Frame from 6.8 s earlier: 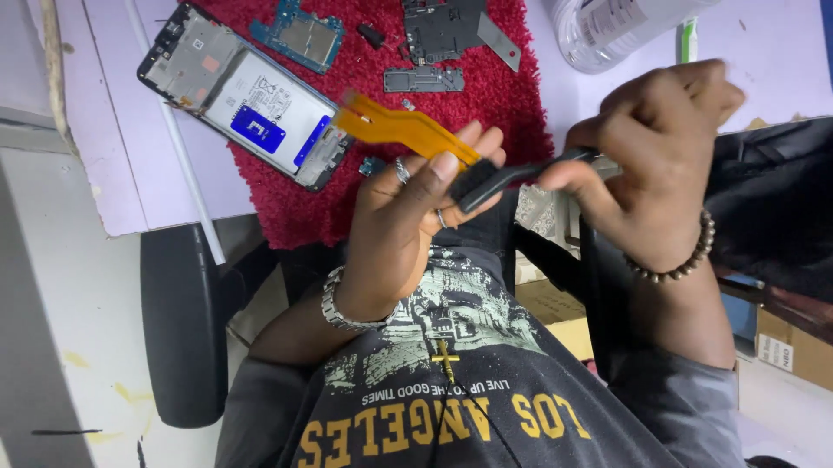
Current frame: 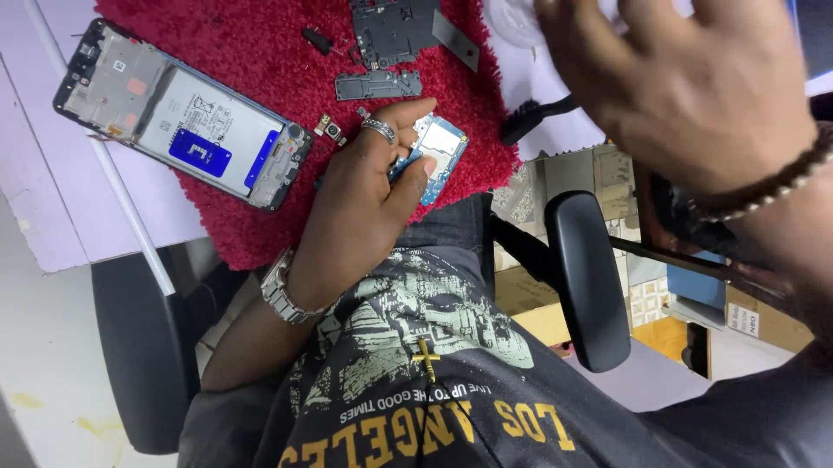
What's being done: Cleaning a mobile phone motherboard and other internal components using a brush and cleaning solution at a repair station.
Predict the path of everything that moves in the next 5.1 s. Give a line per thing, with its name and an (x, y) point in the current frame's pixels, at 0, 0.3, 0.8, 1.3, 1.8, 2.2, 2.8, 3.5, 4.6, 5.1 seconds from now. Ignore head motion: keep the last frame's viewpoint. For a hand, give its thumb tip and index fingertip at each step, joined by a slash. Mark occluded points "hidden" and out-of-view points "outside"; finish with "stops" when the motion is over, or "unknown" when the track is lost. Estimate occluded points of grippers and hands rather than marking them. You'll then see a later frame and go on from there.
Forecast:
black cleaning brush: (560, 107) (576, 156) (513, 183) (471, 175) (561, 95) (477, 175) (586, 90) (513, 123) (604, 76) (486, 175)
left hand: (426, 161)/(427, 105) (430, 163)/(430, 107) (429, 162)/(441, 115) (430, 162)/(444, 118) (427, 160)/(439, 118) stops
right hand: (562, 34)/outside (596, 122)/(617, 91) (512, 200)/(550, 148) (477, 170)/(533, 128) (536, 124)/(604, 100) (480, 167)/(539, 129) (556, 100)/(634, 89) (481, 167)/(532, 137) (595, 78)/(653, 71) (459, 195)/(502, 152)

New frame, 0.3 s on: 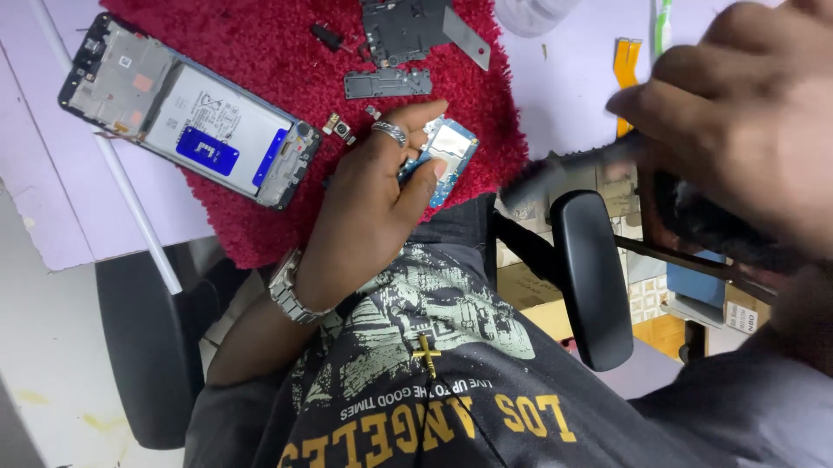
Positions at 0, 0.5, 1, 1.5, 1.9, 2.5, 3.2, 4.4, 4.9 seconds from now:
black cleaning brush: (586, 159) (522, 184) (479, 176) (572, 97) (485, 176) (598, 92) (521, 124) (616, 77) (495, 176)
left hand: (438, 164)/(439, 107) (438, 163)/(450, 115) (439, 163)/(454, 118) stops
right hand: (607, 124)/(629, 94) (521, 202)/(559, 149) (485, 171)/(542, 129) (546, 125)/(615, 102) (488, 168)/(549, 131) (567, 102)/(646, 91) (489, 167)/(541, 138) (607, 80)/(665, 74) (466, 196)/(510, 153)

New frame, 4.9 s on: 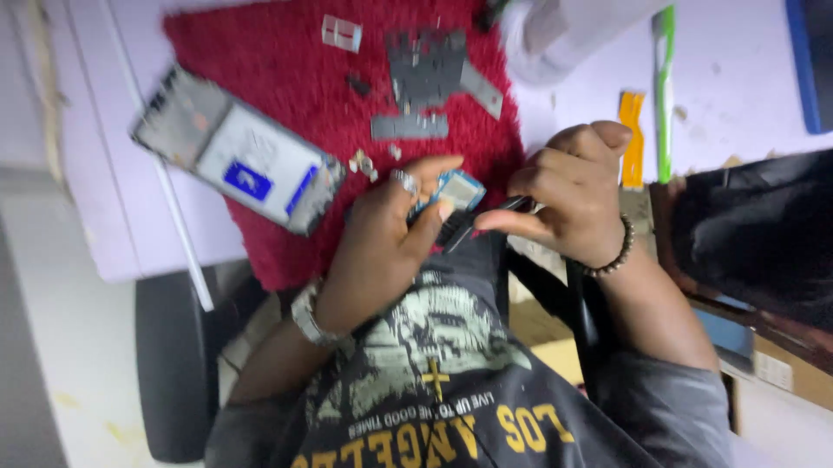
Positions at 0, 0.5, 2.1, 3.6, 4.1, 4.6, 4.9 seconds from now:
blue phone motherboard: (457, 194) (452, 190) (442, 174) (445, 181) (451, 180) (443, 177) (448, 195)
black cleaning brush: (501, 211) (499, 212) (670, 58) (714, 154) (614, 144) (538, 136) (593, 145)
clear plastic bottle of cleaning solution: (579, 29) (579, 29) (678, 49) (598, 83) (565, 78) (536, 74) (574, 75)
left hand: (441, 204)/(459, 161) (442, 202)/(451, 150) (445, 202)/(423, 139) (457, 211)/(433, 140) (439, 192)/(438, 138) (429, 180)/(436, 136) (437, 193)/(448, 147)
right hand: (474, 228)/(517, 190) (472, 224)/(515, 195) (617, 74)/(718, 58) (616, 142)/(582, 51) unknown

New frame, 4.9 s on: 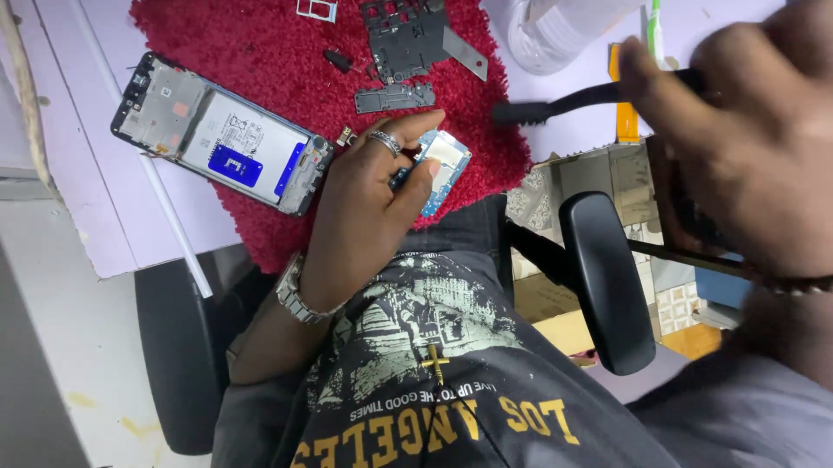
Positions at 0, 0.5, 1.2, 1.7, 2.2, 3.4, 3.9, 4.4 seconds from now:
blue phone motherboard: (442, 162) (441, 162) (427, 153) (408, 138) (427, 158) (423, 152) stops
black cleaning brush: (586, 97) (517, 141) (604, 138) (541, 119) (470, 183) (581, 93) (563, 87) (563, 87)
clear plastic bottle of cleaning solution: (566, 26) (566, 26) (566, 26) (566, 26) (566, 26) (566, 26) (566, 26) (573, 44)
left hand: (431, 161)/(439, 113) (428, 160)/(443, 121) (425, 158)/(406, 129) (405, 145)/(401, 113) (421, 168)/(446, 145) (416, 158)/(436, 137) (413, 154)/(430, 126) (410, 155)/(429, 126)
right hand: (680, 65)/(629, 41) (520, 159)/(547, 115) (637, 150)/(619, 126) (566, 135)/(575, 94) (468, 204)/(502, 161) (571, 111)/(622, 87) (543, 62)/(541, 62) unknown

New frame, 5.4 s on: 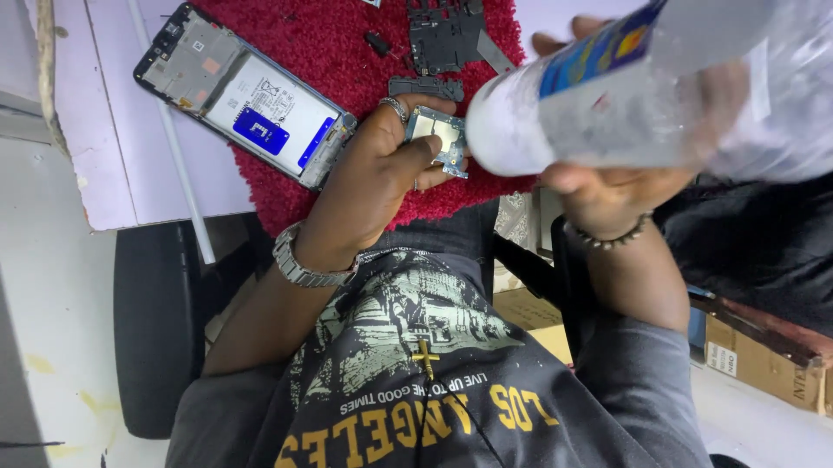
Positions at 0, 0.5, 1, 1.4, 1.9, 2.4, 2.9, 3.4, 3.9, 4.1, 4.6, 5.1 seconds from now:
blue phone motherboard: (439, 138) (450, 142) (449, 143) (453, 144) (462, 149) (463, 156) (456, 141) (451, 136) (453, 142) (464, 143) (455, 140) (454, 146)
black cleaning brush: (600, 95) (600, 95) (600, 95) (584, 84) (571, 132) (513, 167) (617, 137) (526, 159) (619, 144) (609, 135) (519, 130) (492, 156)
clear plastic bottle of cleaning solution: (644, 94) (632, 60) (622, 33) (615, 15) stops
left hand: (442, 137)/(454, 116) (447, 146)/(464, 118) (444, 145)/(460, 117) (449, 149)/(469, 120) (457, 153)/(479, 134) (453, 163)/(485, 148) (449, 147)/(473, 119) (452, 144)/(469, 116) (450, 145)/(463, 118) (460, 146)/(478, 121) (453, 154)/(478, 133) (451, 157)/(480, 138)

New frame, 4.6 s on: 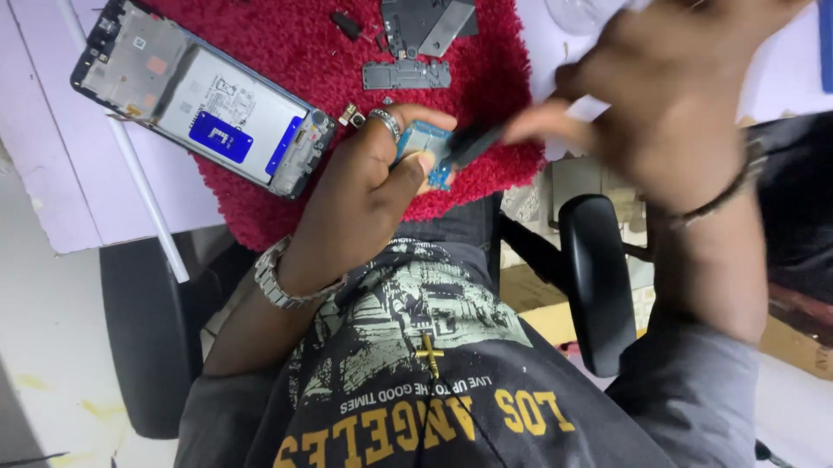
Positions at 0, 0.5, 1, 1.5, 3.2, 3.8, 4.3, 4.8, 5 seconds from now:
black cleaning brush: (501, 133) (469, 163) (513, 158) (459, 175) (667, 264) (693, 250) (649, 181) (617, 131) (607, 115)
clear plastic bottle of cleaning solution: (579, 13) (579, 13) (579, 13) (579, 13) (648, 77) (610, 57) (615, 34) (618, 17) (619, 11)
left hand: (425, 165)/(454, 140) (423, 168)/(456, 146) (427, 168)/(454, 140) (421, 173)/(452, 145) (424, 151)/(432, 142) (423, 155)/(437, 125) (423, 157)/(444, 126) stops
right hand: (487, 168)/(563, 111) (478, 189)/(567, 141) (515, 166)/(571, 117) (470, 189)/(546, 152) (567, 184)/(667, 38) (581, 146)/(570, 81) unknown

